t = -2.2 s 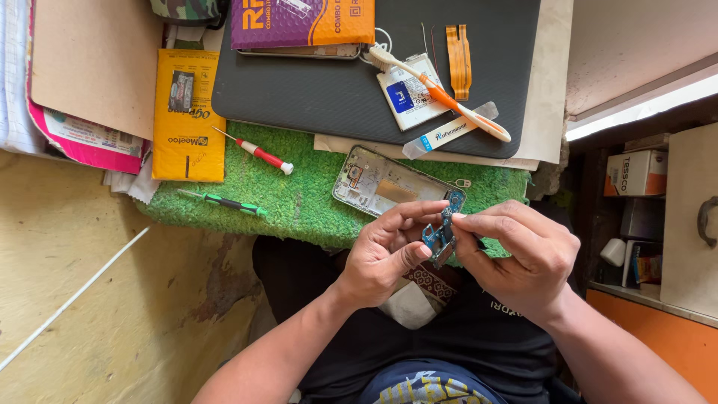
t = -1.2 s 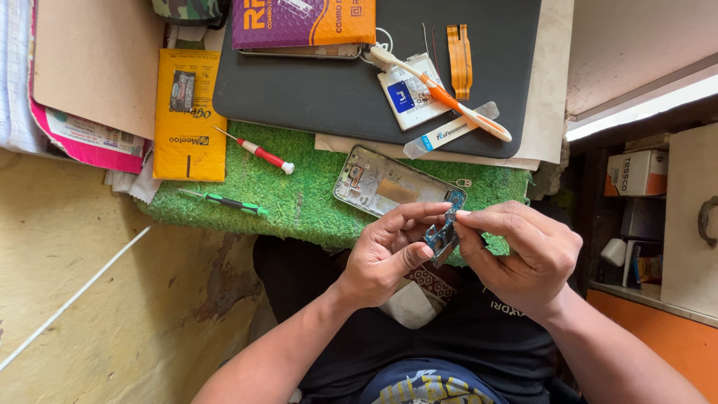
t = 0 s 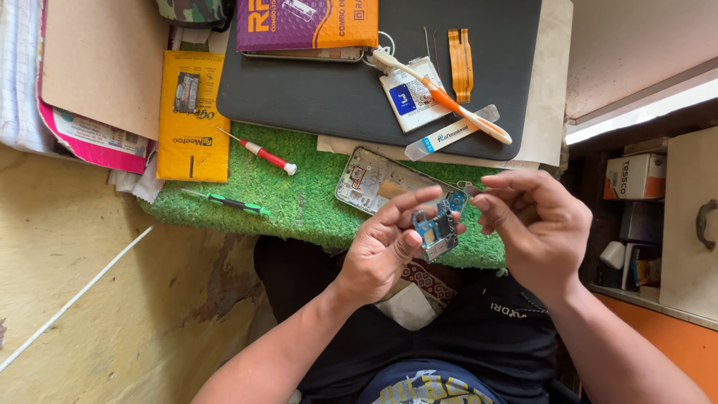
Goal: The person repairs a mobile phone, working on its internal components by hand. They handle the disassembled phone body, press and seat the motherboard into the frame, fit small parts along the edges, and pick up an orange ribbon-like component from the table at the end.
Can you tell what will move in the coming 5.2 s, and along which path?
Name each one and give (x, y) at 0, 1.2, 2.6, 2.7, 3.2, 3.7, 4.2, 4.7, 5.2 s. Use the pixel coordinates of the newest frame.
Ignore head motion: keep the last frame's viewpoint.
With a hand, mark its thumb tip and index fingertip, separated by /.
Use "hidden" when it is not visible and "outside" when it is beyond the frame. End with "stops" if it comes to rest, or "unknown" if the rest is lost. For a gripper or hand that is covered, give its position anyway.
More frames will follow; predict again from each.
blue phone motherboard: (435, 230) (431, 234) (432, 236) (431, 236) (431, 235) (429, 233) (427, 232) (421, 220) (411, 224)
small flat metal blade: hidden hidden (449, 214) (449, 217) (448, 215) (444, 227) (442, 233) hidden hidden
left hand: (413, 236)/(437, 190) (409, 234)/(439, 202) (411, 238)/(443, 206) (409, 236)/(443, 206) (410, 236)/(439, 204) (404, 232)/(436, 199) (405, 230)/(437, 197) (401, 221)/(422, 189) (411, 229)/(412, 210)
right hand: (481, 198)/(487, 178) (467, 214)/(472, 197) (462, 216)/(463, 210) (459, 226)/(462, 216) (460, 218)/(461, 212) (454, 231)/(457, 225) (451, 234)/(454, 229) (462, 214)/(463, 201) (442, 228)/(442, 213)

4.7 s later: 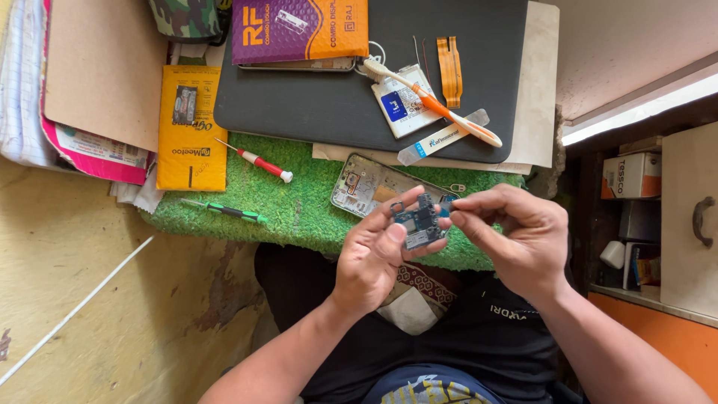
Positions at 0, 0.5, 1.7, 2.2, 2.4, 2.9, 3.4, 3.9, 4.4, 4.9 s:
blue phone motherboard: (417, 223) (408, 228) (407, 228) (404, 224) (404, 224) (405, 219) (404, 214) (404, 215) (403, 215) (396, 210)
small flat metal blade: hidden hidden hidden hidden hidden (435, 221) (431, 232) (428, 230) (433, 224) (451, 180)
left hand: (398, 225)/(418, 193) (408, 233)/(409, 214) (412, 234)/(413, 210) (402, 225)/(406, 204) (389, 220)/(404, 202) (392, 235)/(402, 190) (393, 222)/(399, 187) (396, 225)/(401, 185) (397, 224)/(400, 184) (383, 215)/(396, 193)
right hand: (458, 217)/(458, 204) (438, 231)/(438, 216) (432, 237)/(437, 226) (437, 240)/(439, 228) (459, 204)/(462, 194) (449, 222)/(448, 208) (447, 232)/(442, 225) (448, 230)/(441, 224) (452, 225)/(451, 217) (465, 181)/(469, 172)

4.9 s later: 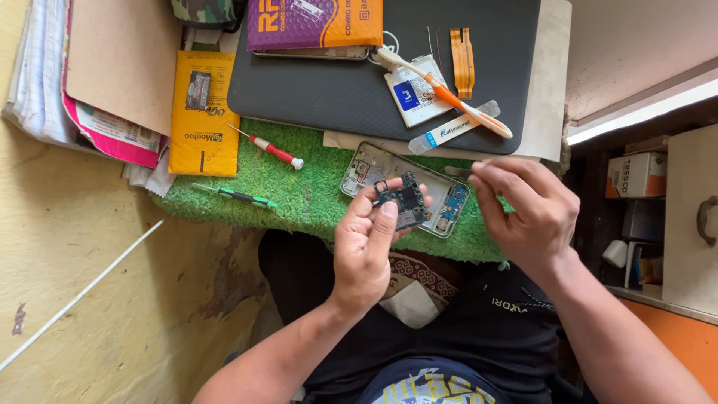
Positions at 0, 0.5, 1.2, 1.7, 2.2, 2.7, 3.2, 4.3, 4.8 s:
blue phone motherboard: (403, 201) (464, 174) (433, 196) (433, 197) (439, 197) (424, 199) (433, 199) (434, 198) (441, 204)
open phone frame: (404, 186) (404, 186) (398, 202) (400, 204) (399, 214) (419, 245) (426, 250) (435, 250) (442, 250)
left hand: (391, 205)/(403, 184) (411, 208)/(358, 169) (449, 259)/(382, 178) (424, 264)/(385, 167) (426, 276)/(391, 180) (430, 317)/(398, 221) (424, 321)/(406, 231) (433, 318)/(411, 231) (433, 320)/(423, 234)
right hand: (472, 174)/(477, 165) (477, 190)/(484, 171) (455, 210)/(455, 192) (456, 208)/(454, 190) (460, 193)/(450, 177) (459, 195)/(455, 179) (465, 190)/(461, 167) (452, 211)/(446, 171) (465, 203)/(458, 187)

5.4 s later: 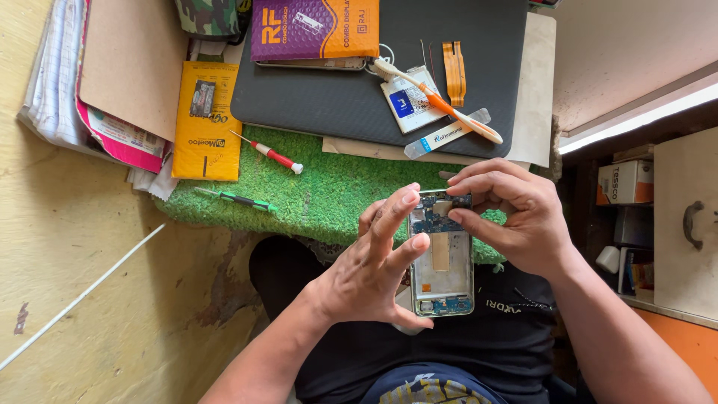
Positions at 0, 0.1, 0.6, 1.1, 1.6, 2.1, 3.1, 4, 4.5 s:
blue phone motherboard: (439, 213) (439, 213) (439, 212) (433, 210) (432, 212) (428, 207) (378, 170) stops
open phone frame: (441, 252) (441, 253) (439, 249) (435, 248) (432, 249) (431, 246) (401, 206) (402, 200) (402, 200)
left hand: (430, 331)/(424, 241) (430, 330)/(424, 243) (432, 317)/(440, 268) (417, 237)/(416, 189) (418, 222)/(428, 213) (412, 227)/(423, 213) (379, 195)/(380, 173) (384, 198)/(378, 170) (383, 200)/(378, 176)
right hand: (453, 215)/(451, 190) (453, 216)/(450, 193) (460, 214)/(465, 157) (452, 210)/(446, 194) (449, 220)/(441, 200) (454, 217)/(445, 185) (450, 252)/(435, 186) (452, 221)/(442, 203) (449, 224)/(440, 206)

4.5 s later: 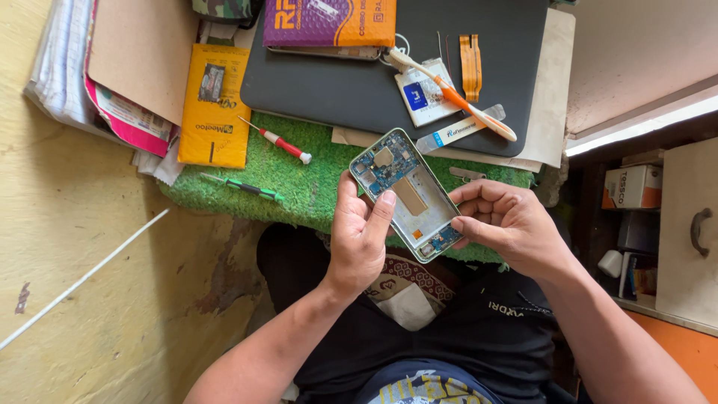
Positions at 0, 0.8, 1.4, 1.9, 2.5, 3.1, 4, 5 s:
blue phone motherboard: (385, 162) (383, 181) (378, 207) (384, 207) (388, 210) (389, 211) (393, 210) (396, 212)
open phone frame: (408, 195) (420, 203) (425, 217) (429, 217) stops
orange and white toothbrush: (453, 97) (453, 97) (453, 97) (457, 94) (433, 103) stops
thin red antenna cable: (448, 54) (448, 54) (448, 54) (448, 54) (448, 54) (448, 54) (447, 81) hidden
left hand: (390, 194)/(386, 169) (363, 174)/(378, 172) (386, 188)/(388, 173) (393, 190)/(393, 174) (400, 193)/(401, 176) (401, 196)/(401, 178) (387, 181)/(400, 175) (397, 191)/(401, 178)
right hand: (455, 222)/(446, 203) (478, 202)/(455, 188) (506, 164)/(490, 165) (467, 66)/(480, 63) (445, 28)/(475, 21) (416, 49)/(445, 40) (437, 64)/(453, 55) (479, 137)/(475, 129)

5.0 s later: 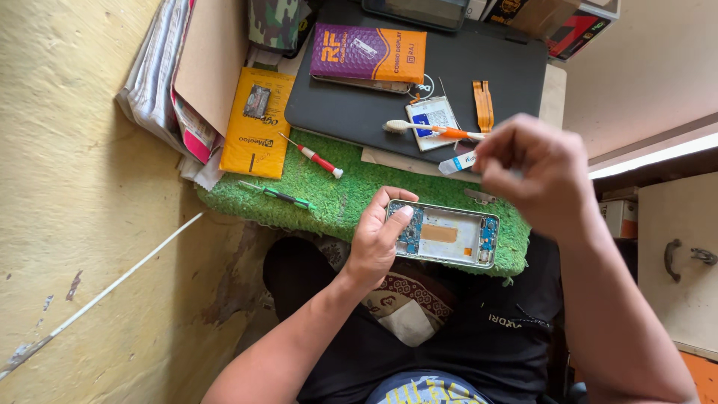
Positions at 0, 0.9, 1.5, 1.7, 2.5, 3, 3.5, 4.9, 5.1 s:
open phone frame: (442, 235) (438, 237) (437, 241) (437, 243) (434, 247) stops
left hand: (409, 209)/(413, 199) (412, 212)/(417, 202) (417, 219)/(418, 206) (419, 225)/(417, 208) (421, 227)/(418, 214) (420, 230)/(417, 215) stops
right hand: (488, 164)/(485, 157) (448, 220)/(444, 210) (442, 223)/(444, 215) (442, 225)/(444, 217) (438, 229)/(442, 220) stops

